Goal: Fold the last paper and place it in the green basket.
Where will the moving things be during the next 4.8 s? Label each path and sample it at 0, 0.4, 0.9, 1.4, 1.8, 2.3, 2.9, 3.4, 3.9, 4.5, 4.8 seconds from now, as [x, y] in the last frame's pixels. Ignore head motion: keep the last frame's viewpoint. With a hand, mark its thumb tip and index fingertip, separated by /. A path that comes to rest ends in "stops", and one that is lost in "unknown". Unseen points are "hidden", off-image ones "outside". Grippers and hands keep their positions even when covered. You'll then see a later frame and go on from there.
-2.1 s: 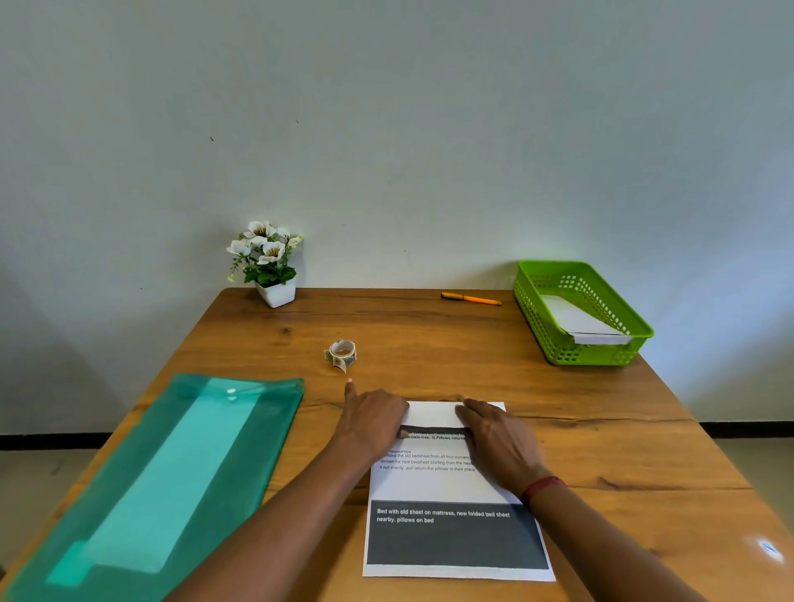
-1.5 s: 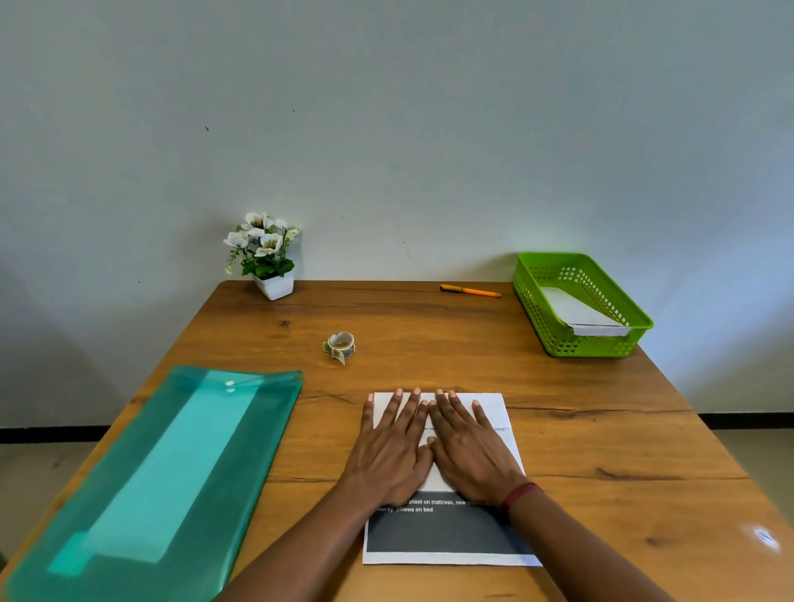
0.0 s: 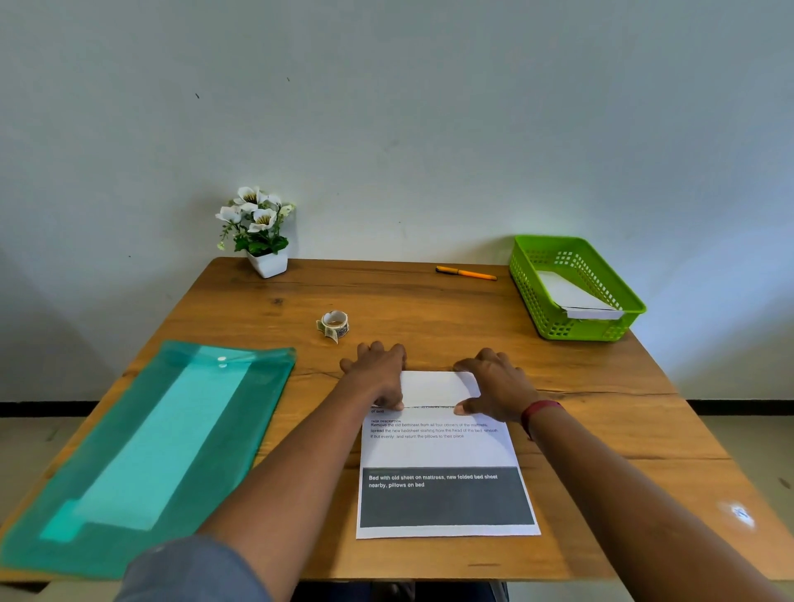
printed sheet of paper: [443, 449] [443, 449] [432, 439] [426, 428] [427, 425] [420, 425] [426, 425] [434, 425] [432, 424] [427, 410] [425, 409]
left hand: [400, 408]/[400, 364] [402, 407]/[396, 366] [376, 380]/[387, 372] [377, 408]/[393, 388] [415, 424]/[400, 384] [413, 423]/[399, 377] [401, 415]/[382, 369] [397, 428]/[400, 368] [400, 429]/[401, 371] [383, 395]/[392, 386] [386, 419]/[391, 400]
right hand: [455, 408]/[456, 362] [454, 410]/[458, 360] [463, 397]/[460, 371] [464, 414]/[455, 400] [444, 417]/[447, 383] [422, 428]/[427, 382] [442, 419]/[456, 379] [441, 427]/[447, 373] [443, 430]/[449, 369] [463, 404]/[458, 391] [457, 423]/[446, 394]

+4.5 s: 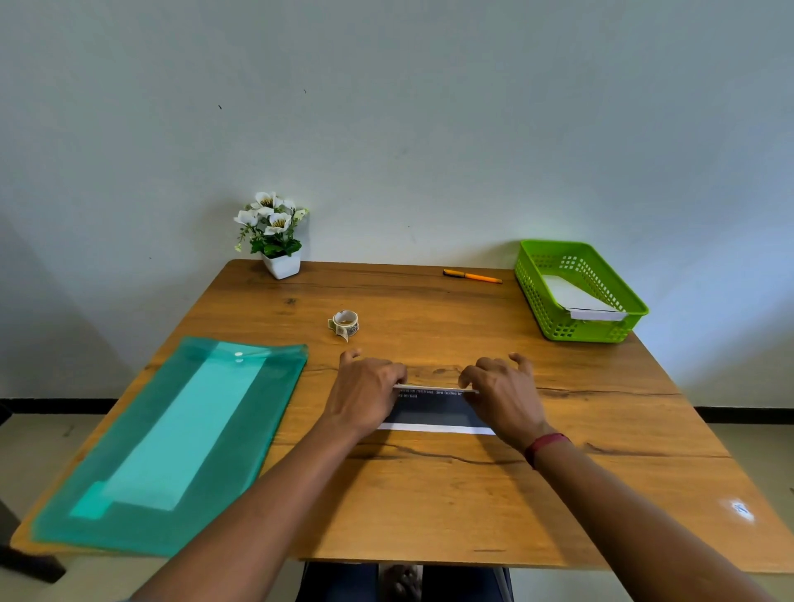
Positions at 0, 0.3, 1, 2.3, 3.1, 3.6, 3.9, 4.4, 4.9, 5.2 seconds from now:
printed sheet of paper: [434, 407] [432, 406] [430, 410] [403, 415] [302, 402] stops
white envelope: [189, 422] [189, 422] [189, 422] [189, 422] [189, 422] [200, 424] [202, 422] [199, 415] [205, 361] [207, 316]
translucent green plastic folder: [180, 437] [180, 437] [180, 437] [180, 437] [188, 446] [191, 440] [191, 437] [185, 436] [198, 437] [196, 438]
left hand: [392, 390]/[401, 381] [394, 414]/[400, 395] [424, 433]/[422, 388] [344, 400]/[320, 358] [162, 395]/[146, 384] [155, 389]/[137, 376] [156, 388]/[139, 376] [160, 388]/[140, 375] [167, 397]/[147, 378] [176, 399]/[155, 379]
right hand: [469, 401]/[464, 387] [463, 418]/[453, 391] [425, 437]/[436, 386] [401, 430]/[408, 384] [222, 387]/[225, 365] [243, 347]/[247, 347] [238, 354]/[250, 348] [226, 347]/[236, 344] [243, 300]/[250, 296] [253, 260]/[247, 254]

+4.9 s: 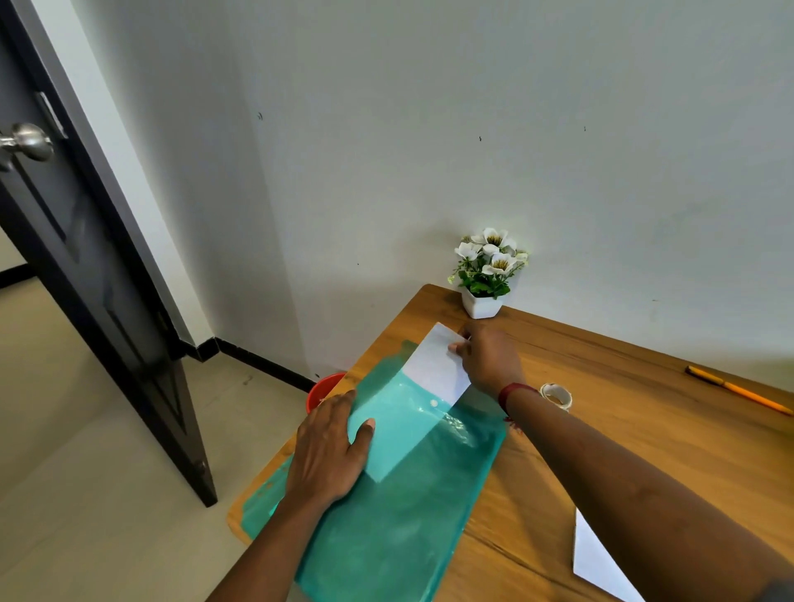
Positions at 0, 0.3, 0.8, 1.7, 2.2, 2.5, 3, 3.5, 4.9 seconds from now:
white envelope: [412, 400] [445, 364] [496, 335] [599, 457] [615, 574] [615, 583] [621, 547] [643, 572] [630, 554]
translucent green plastic folder: [387, 480] [383, 478] [383, 477] [360, 472] stops
left hand: [366, 420]/[350, 391] [371, 424]/[355, 393] [375, 426]/[358, 394] [560, 439]/[540, 417] [609, 511]/[639, 500] [605, 527]/[637, 513] outside/[703, 509] outside/[759, 563] [563, 566]/[606, 475]
right hand: [455, 341]/[461, 337] [493, 309]/[486, 300] [564, 297]/[563, 280] [640, 541]/[655, 536] [735, 588]/outside outside/[750, 576] outside/[747, 586] outside outside

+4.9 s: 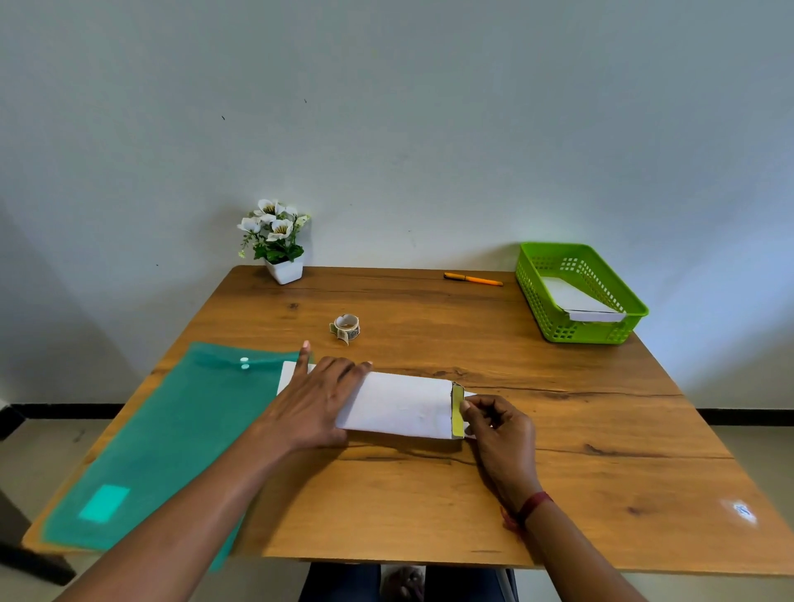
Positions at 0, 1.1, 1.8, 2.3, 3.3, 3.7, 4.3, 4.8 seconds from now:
printed sheet of paper: [470, 416] [455, 390] [446, 402] [438, 411] [454, 391] [458, 390] hidden hidden
white envelope: [372, 402] [307, 385] [304, 384] [305, 386] [345, 388] [355, 388] [401, 394] [417, 395]
left hand: [352, 435]/[367, 362] [294, 421]/[301, 343] [292, 416]/[305, 339] [292, 416]/[305, 340] [335, 429]/[342, 352] [343, 429]/[352, 351] [391, 439]/[396, 353] [415, 439]/[413, 353]
right hand: [467, 406]/[466, 405] [496, 403]/[496, 389] [489, 402]/[483, 390] [479, 403]/[475, 394] [525, 395]/[532, 384] [507, 398]/[512, 386] [494, 402]/[484, 388] [491, 404]/[491, 389]

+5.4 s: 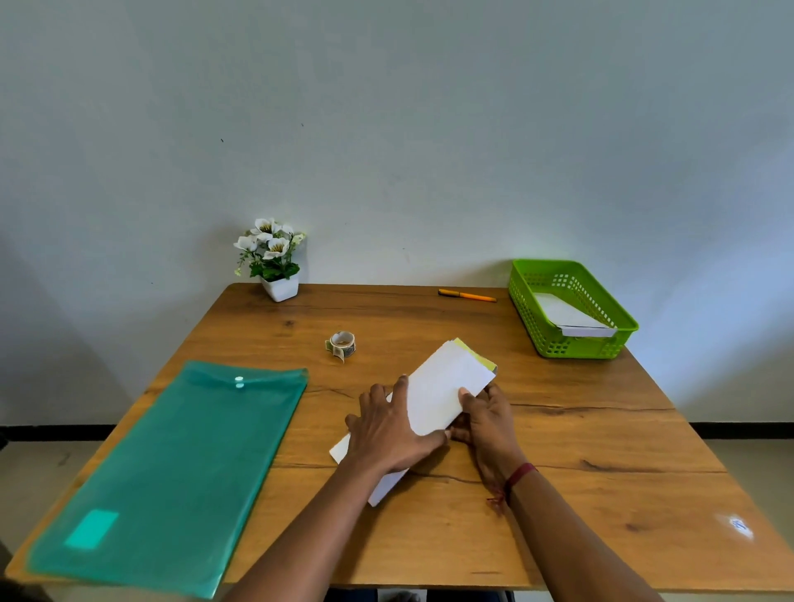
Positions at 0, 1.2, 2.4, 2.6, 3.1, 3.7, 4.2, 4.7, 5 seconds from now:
white envelope: [419, 410] [428, 463] [434, 472] [436, 458] [421, 457] [418, 390] [421, 421] [420, 428] [421, 429]
left hand: [445, 428]/[402, 378] [402, 388]/[395, 370] [396, 383]/[397, 377] [387, 377]/[385, 371] [362, 389]/[356, 385] [356, 397]/[356, 386] [344, 399]/[348, 399] [354, 413]/[340, 401] [402, 426]/[401, 397]
right hand: [461, 392]/[464, 378] [432, 386]/[428, 373] [448, 380]/[447, 367] [432, 383]/[437, 372] [441, 460]/[443, 440] [468, 392]/[468, 387] [443, 446]/[443, 421] [424, 444]/[433, 403] [413, 432]/[418, 398]

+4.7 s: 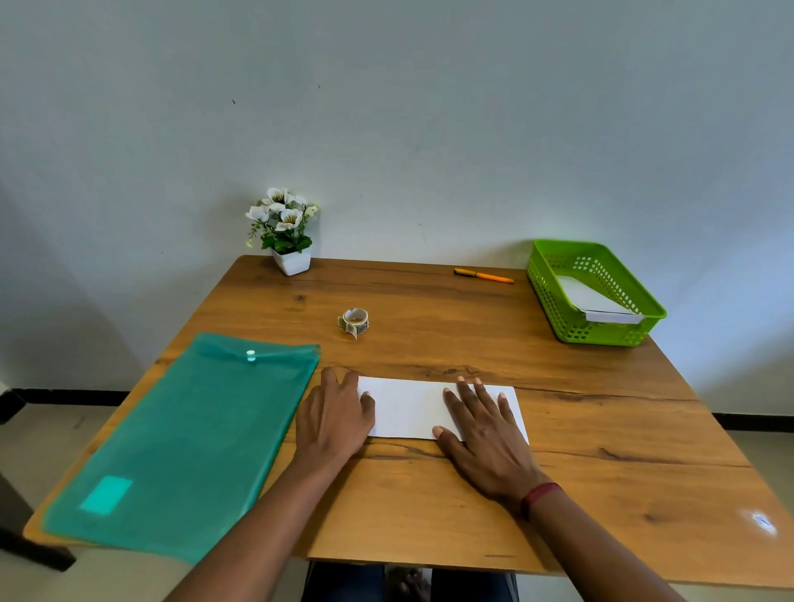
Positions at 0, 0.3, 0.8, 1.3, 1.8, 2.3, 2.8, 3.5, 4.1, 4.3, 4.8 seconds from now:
small tape roll with stamps: [354, 321] [354, 321] [354, 321] [354, 321] [354, 321] [358, 321] [379, 317] [433, 382] [445, 392] stops
left hand: [367, 391]/[353, 378] [416, 406]/[415, 377] [417, 407]/[413, 370] [420, 407]/[412, 369] [411, 396]/[402, 370] [352, 332]/[356, 307] [387, 323]/[381, 315] [442, 388]/[443, 399] [451, 413]/[449, 399] [448, 414]/[450, 402] [443, 403]/[448, 398]
right hand: [439, 426]/[448, 384] [427, 413]/[432, 378] [426, 412]/[429, 377] [450, 413]/[464, 373] [483, 413]/[484, 414] [479, 416]/[480, 415] [477, 415]/[479, 415] [451, 405]/[448, 380] [460, 403]/[456, 394] [462, 403]/[460, 396] [463, 403]/[460, 401]

